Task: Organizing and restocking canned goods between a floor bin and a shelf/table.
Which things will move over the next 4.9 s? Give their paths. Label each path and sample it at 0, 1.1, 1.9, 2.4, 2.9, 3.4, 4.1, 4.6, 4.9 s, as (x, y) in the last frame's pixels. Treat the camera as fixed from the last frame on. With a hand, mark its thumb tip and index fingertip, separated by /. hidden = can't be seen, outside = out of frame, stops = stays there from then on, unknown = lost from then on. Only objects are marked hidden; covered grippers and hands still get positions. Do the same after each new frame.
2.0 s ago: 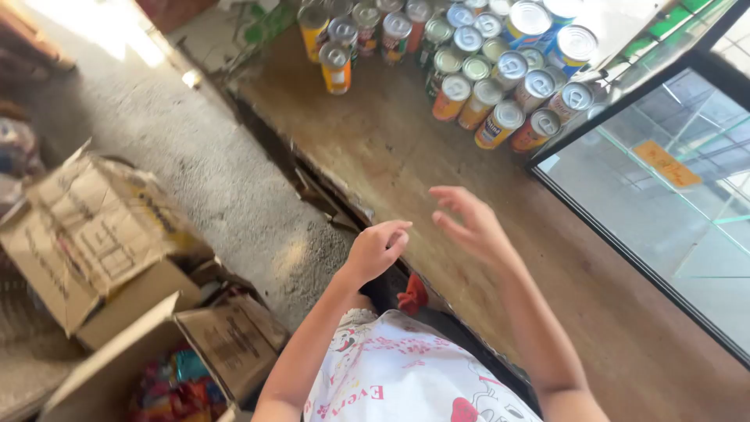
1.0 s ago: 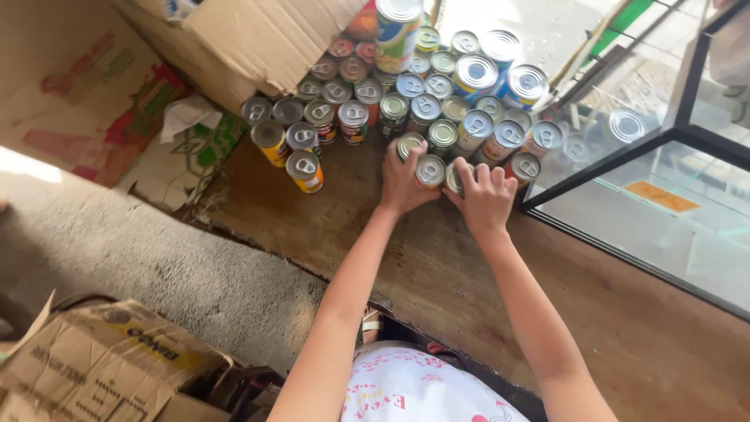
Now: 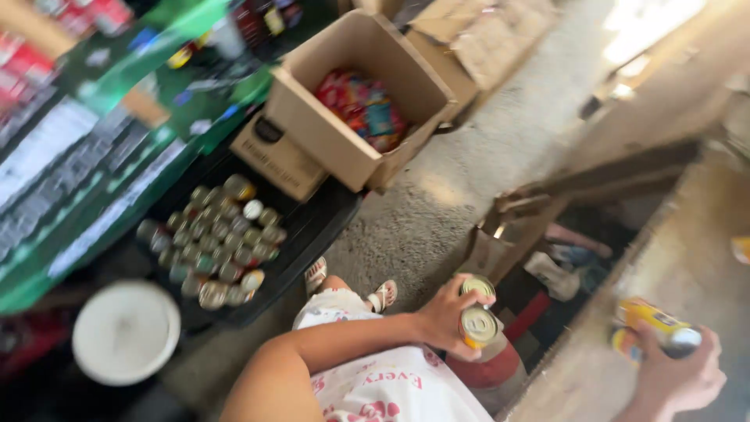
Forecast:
orange-yellow pull-tab can: (477, 327) outside outside (4, 258) (35, 187) (130, 191) (157, 211) (235, 217) (235, 217)
green can with gold lid: (476, 293) (26, 299) (6, 275) (91, 257) (144, 209) (158, 204) (269, 261) (269, 261) hidden
small yellow-orange can: (627, 342) (171, 281) (109, 238) (109, 238) (109, 238) (109, 238) (109, 238) hidden hidden
yellow can with dark logo: (659, 327) (235, 263) (208, 242) (139, 225) (139, 225) (139, 225) (139, 225) (139, 225) hidden
left hand: (477, 354)/(489, 300) (140, 339)/(111, 302) (130, 314)/(90, 285) (149, 300)/(147, 274) (151, 247)/(158, 222) (165, 294)/(157, 271) (162, 302)/(158, 287) (205, 290)/(208, 277) (292, 249)/(299, 234)
right hand: (639, 339)/(682, 344) (227, 258)/(254, 257) (196, 247)/(219, 238) (152, 248)/(139, 267) (187, 210)/(173, 224) (175, 207)/(187, 229) (219, 242)/(231, 246) (318, 280)/(323, 288) (379, 288)/(385, 297)

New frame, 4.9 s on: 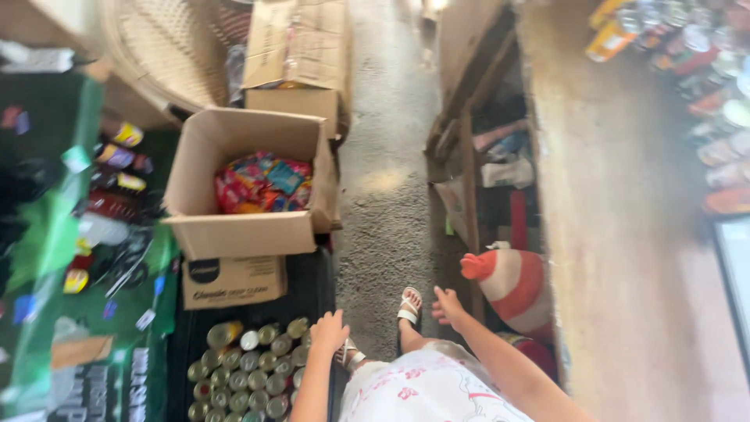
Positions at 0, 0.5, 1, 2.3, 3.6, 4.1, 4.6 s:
yellow can with silver pull-tab lid: (612, 39) (612, 39) (612, 39) (615, 5) hidden hidden hidden
dark can with multicolored label: hidden hidden outside outside (457, 164) (247, 406) outside
red-labelled can with gold lid: hidden hidden outside outside (540, 163) (347, 271) (255, 305)
green and red can with silver lid: hidden hidden outside outside (538, 192) (376, 293) (282, 319)
left hand: (347, 327)/(340, 312) (517, 219)/(528, 199) (606, 78)/(621, 62) (613, 24)/(643, 1) (446, 200)/(452, 170) (284, 393)/(267, 372) (202, 415)/(173, 404)
right hand: (434, 291)/(442, 293) (526, 212)/(519, 196) (619, 104)/(610, 100) (638, 20)/outside (554, 165)/(552, 151) (349, 271)/(323, 287) (251, 294)/(228, 315)

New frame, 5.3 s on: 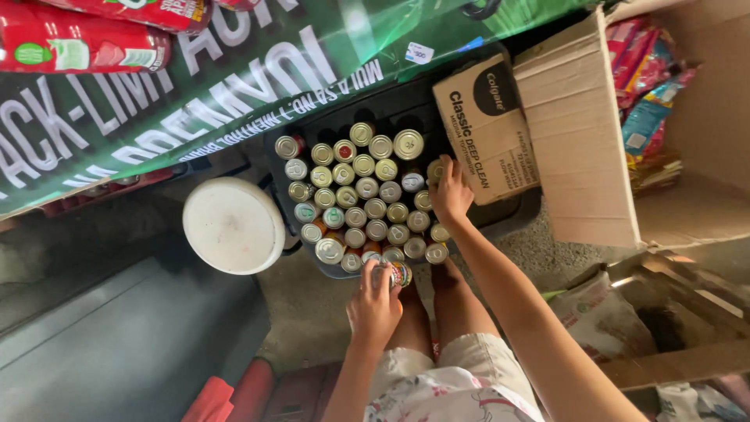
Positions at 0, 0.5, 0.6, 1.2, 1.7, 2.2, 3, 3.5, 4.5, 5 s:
yellow can with silver pull-tab lid: hidden (385, 288) (385, 285) (385, 284) (384, 287) (451, 268) (518, 250) (510, 236) (509, 219) (509, 207)
dark can with multicolored label: (393, 275) (385, 267) (385, 264) (389, 264) (386, 266) (443, 250) (487, 208) (495, 205) (492, 196) (490, 191)
red-labelled can with gold lid: (438, 172) (438, 135) (437, 135) (441, 125) (445, 129) (498, 139) stops
green and red can with silver lid: (445, 195) hidden hidden hidden hidden (498, 171) stops
left hand: (397, 288)/(389, 266) (389, 277)/(378, 258) (389, 276)/(378, 255) (391, 276)/(381, 256) (388, 277)/(377, 258) (445, 275)/(456, 256) (507, 236)/(510, 229) (465, 185)/(474, 168) (505, 201)/(509, 192) (493, 198)/(507, 186)
right hand: (429, 183)/(444, 157) (438, 154)/(445, 125) (434, 152)/(445, 123) (434, 143)/(431, 138) (434, 138)/(448, 122) (464, 245)/(436, 256) (512, 229)/(505, 234) (512, 224)/(504, 219) (516, 222)/(518, 206) (513, 211)/(515, 193)

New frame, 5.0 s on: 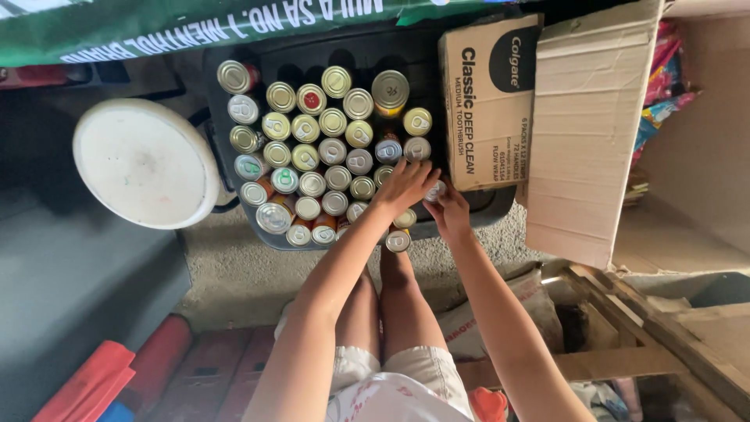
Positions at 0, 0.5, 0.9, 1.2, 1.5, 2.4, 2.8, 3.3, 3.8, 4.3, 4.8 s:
wide yellow can with gold lid: (390, 93) (390, 93) (390, 93) (412, 74) (427, 85) (407, 122) (403, 135) (405, 161) stops
left hand: (420, 181)/(432, 168) (396, 142)/(401, 121) (400, 120)/(400, 115) (410, 137)/(432, 80) (432, 114)/(453, 67) (419, 132)/(428, 108) (410, 157)/(419, 124) (400, 305)/(406, 300) (541, 307)/(549, 304) outside outside
right hand: (440, 192)/(442, 173) (440, 187)/(440, 178) (461, 210)/(458, 205) (466, 225)/(465, 220) (449, 242)/(454, 234) (448, 225)/(452, 218) (462, 260)/(462, 253) (476, 312)/(473, 304) (545, 371)/(534, 348) outside outside

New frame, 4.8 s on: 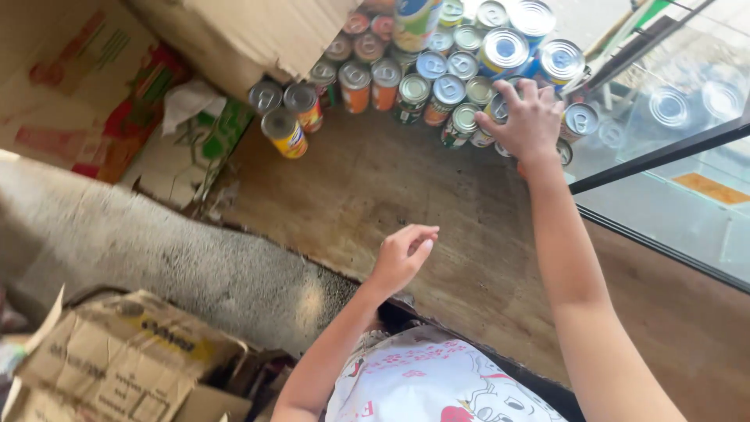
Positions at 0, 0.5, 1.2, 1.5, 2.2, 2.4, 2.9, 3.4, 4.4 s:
white and yellow can: (498, 111) (500, 124) (480, 160) (480, 218) outside outside outside outside outside
white and yellow can: (483, 135) (484, 136) (486, 138) (486, 181) (416, 414) outside outside outside outside
white and yellow can: (530, 117) (532, 131) (512, 150) (518, 188) (483, 412) outside outside outside outside
left hand: (428, 242)/(434, 229) (477, 135)/(503, 139) (463, 147)/(493, 135) (463, 198)/(495, 188) outside outside outside outside outside
right hand: (478, 119)/(500, 87) (481, 122)/(507, 93) (468, 163)/(491, 131) (479, 247)/(500, 207) outside outside outside outside outside

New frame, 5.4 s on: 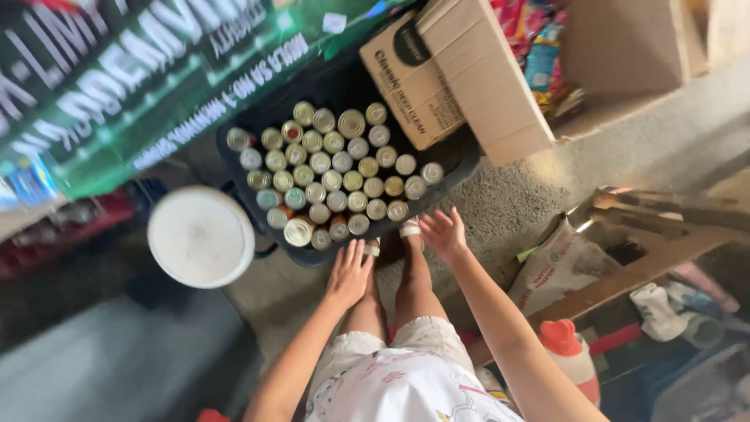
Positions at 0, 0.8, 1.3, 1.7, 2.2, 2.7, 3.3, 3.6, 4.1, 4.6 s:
bright orange pull-tab can: outside outside outside outside outside outside outside outside outside (644, 421)
white and orange can with silver lid: outside outside outside outside outside outside outside outside outside (647, 392)
left hand: (364, 270)/(369, 254) (509, 300)/(515, 282) outside outside outside outside outside outside outside outside
right hand: (454, 207)/(434, 210) (612, 360)/(599, 343) outside outside outside outside outside outside outside outside

